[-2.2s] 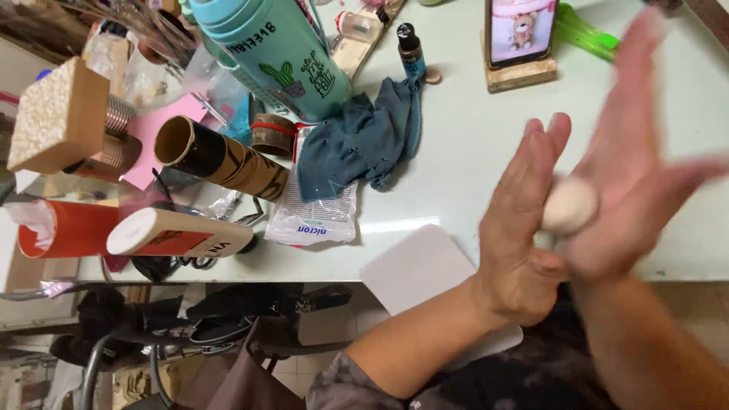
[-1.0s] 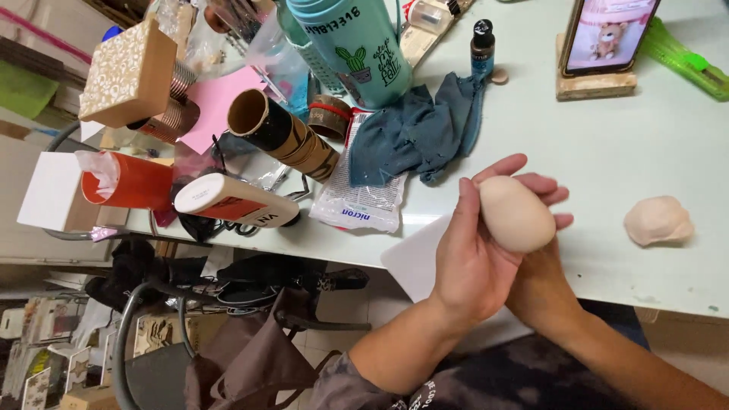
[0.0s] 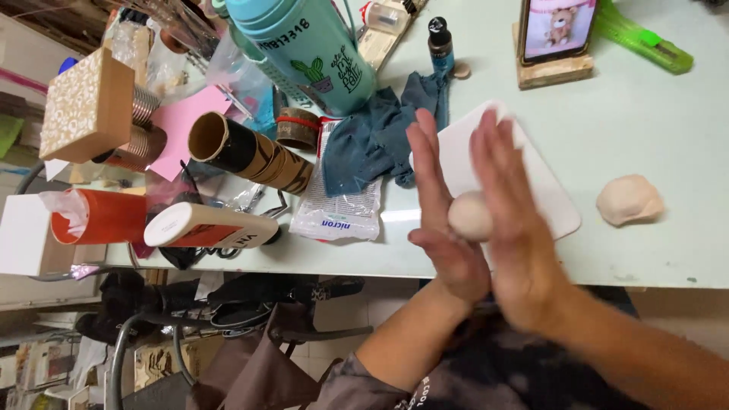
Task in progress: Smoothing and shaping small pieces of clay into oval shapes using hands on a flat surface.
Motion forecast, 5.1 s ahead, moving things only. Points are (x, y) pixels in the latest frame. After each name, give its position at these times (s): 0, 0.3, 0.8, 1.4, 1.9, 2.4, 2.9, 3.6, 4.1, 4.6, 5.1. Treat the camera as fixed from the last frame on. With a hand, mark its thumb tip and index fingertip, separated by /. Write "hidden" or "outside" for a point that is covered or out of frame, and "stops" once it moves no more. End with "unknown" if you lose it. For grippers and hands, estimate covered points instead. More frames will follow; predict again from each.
smooth oval clay piece: (472, 216) (497, 206) (526, 196) (542, 229) (549, 230) (562, 230) (564, 236) (591, 222) (614, 215) (592, 221) (594, 219)
left hand: (438, 245)/(435, 140) (501, 205)/(435, 149) (509, 239)/(493, 154) (512, 179)/(564, 172) (512, 182)/(582, 209) (521, 191)/(591, 201) (516, 184)/(601, 202) (570, 238)/(587, 159) (585, 233)/(605, 172) (554, 232)/(586, 164) (545, 201)/(599, 162)
right hand: (556, 166)/(529, 84) (586, 158)/(552, 76) (602, 137)/(548, 76) (520, 260)/(534, 184) (580, 265)/(566, 135) (584, 249)/(581, 125) (583, 233)/(561, 129) outside/(686, 65) outside outside outside

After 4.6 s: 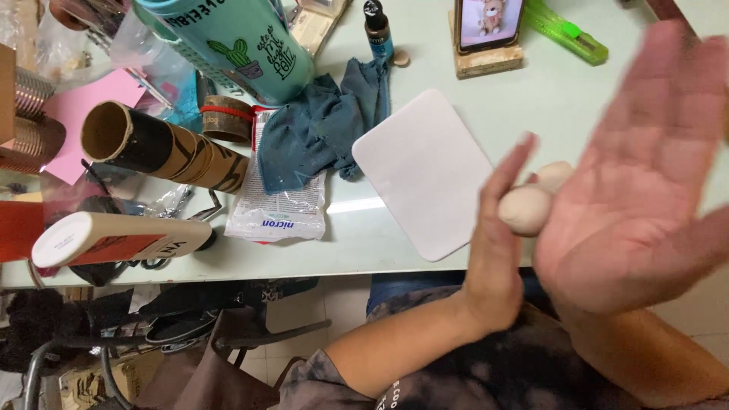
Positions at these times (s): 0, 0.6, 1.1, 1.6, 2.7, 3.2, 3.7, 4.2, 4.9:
smooth oval clay piece: (525, 211) (528, 209) (517, 213) (523, 203) (511, 231) (503, 240) (496, 232) (500, 234) (507, 239)
left hand: (491, 226)/(518, 153) (481, 193)/(529, 150) (500, 246)/(513, 143) (485, 173)/(529, 141) (459, 164)/(556, 174) (464, 161)/(527, 159) (441, 166)/(539, 171) (458, 185)/(535, 196) (489, 200)/(526, 208)
right hand: outside/(720, 61) outside (671, 144)/outside (687, 60)/outside (690, 161)/(623, 31) (574, 164)/(457, 90) (476, 288)/(498, 165) (483, 274)/(496, 190) (506, 170)/(493, 61)

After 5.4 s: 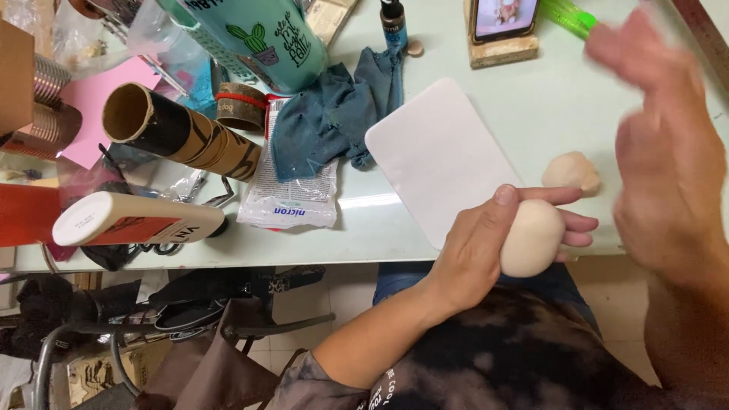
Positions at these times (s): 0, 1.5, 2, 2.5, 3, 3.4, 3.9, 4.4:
smooth oval clay piece: (531, 238) (543, 250) (531, 254) (535, 246) (519, 232) (521, 249) (527, 256) (531, 259)
left hand: (509, 187)/(581, 194) (503, 208)/(566, 223) (488, 193)/(569, 248) (498, 195)/(560, 209) (468, 176)/(542, 193) (476, 184)/(562, 216) (495, 187)/(582, 225) (490, 190)/(587, 224)
right hand: (631, 125)/(590, 59) (534, 241)/(532, 214) (551, 247)/(535, 214) (537, 229)/(529, 205) (516, 287)/(535, 204) (523, 309)/(585, 237) (524, 307)/(577, 252) (531, 308)/(583, 232)

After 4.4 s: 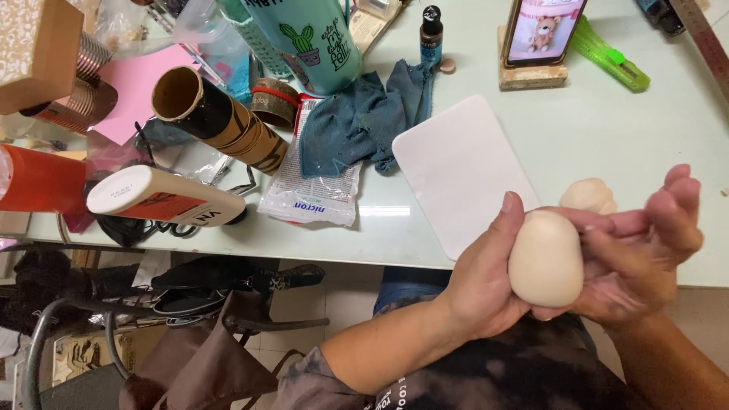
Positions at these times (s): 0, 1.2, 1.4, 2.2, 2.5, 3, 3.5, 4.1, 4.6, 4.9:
smooth oval clay piece: (546, 259) (574, 247) (550, 240) (514, 252) (525, 252) (483, 227) (504, 236) (552, 244) (542, 235) (517, 231)
left hand: (511, 191)/(601, 229) (552, 272)/(574, 189) (527, 276)/(536, 165) (496, 239)/(490, 139) (495, 277)/(478, 138) (426, 151)/(540, 157) (443, 148)/(542, 154) (511, 272)/(529, 160) (481, 246)/(483, 107) (455, 212)/(495, 115)
right hand: (539, 309)/(595, 240) (708, 228)/(643, 87) (717, 229)/(589, 114) (685, 249)/(583, 112) (627, 176)/(630, 74) (632, 244)/(662, 87) (498, 282)/(493, 182) (589, 263)/(584, 109) (602, 269)/(559, 135) (577, 256)/(539, 128)

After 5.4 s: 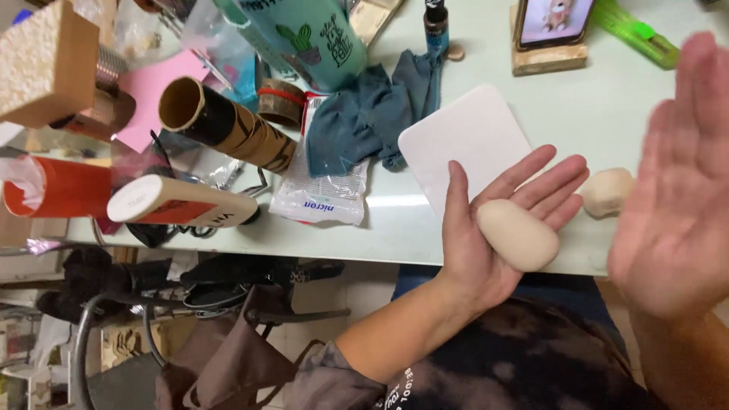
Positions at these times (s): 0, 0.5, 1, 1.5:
smooth oval clay piece: (517, 235) (512, 248) (546, 206) (469, 171)
white rounded rectangular board: (476, 165) (476, 165) (483, 184) (482, 185)
left hand: (450, 160)/(554, 151) (476, 150)/(567, 164) (491, 276)/(490, 237) (466, 265)/(470, 235)
right hand: (718, 169)/(717, 58) (489, 288)/(505, 189) (510, 236)/(561, 168) (457, 198)/(464, 138)

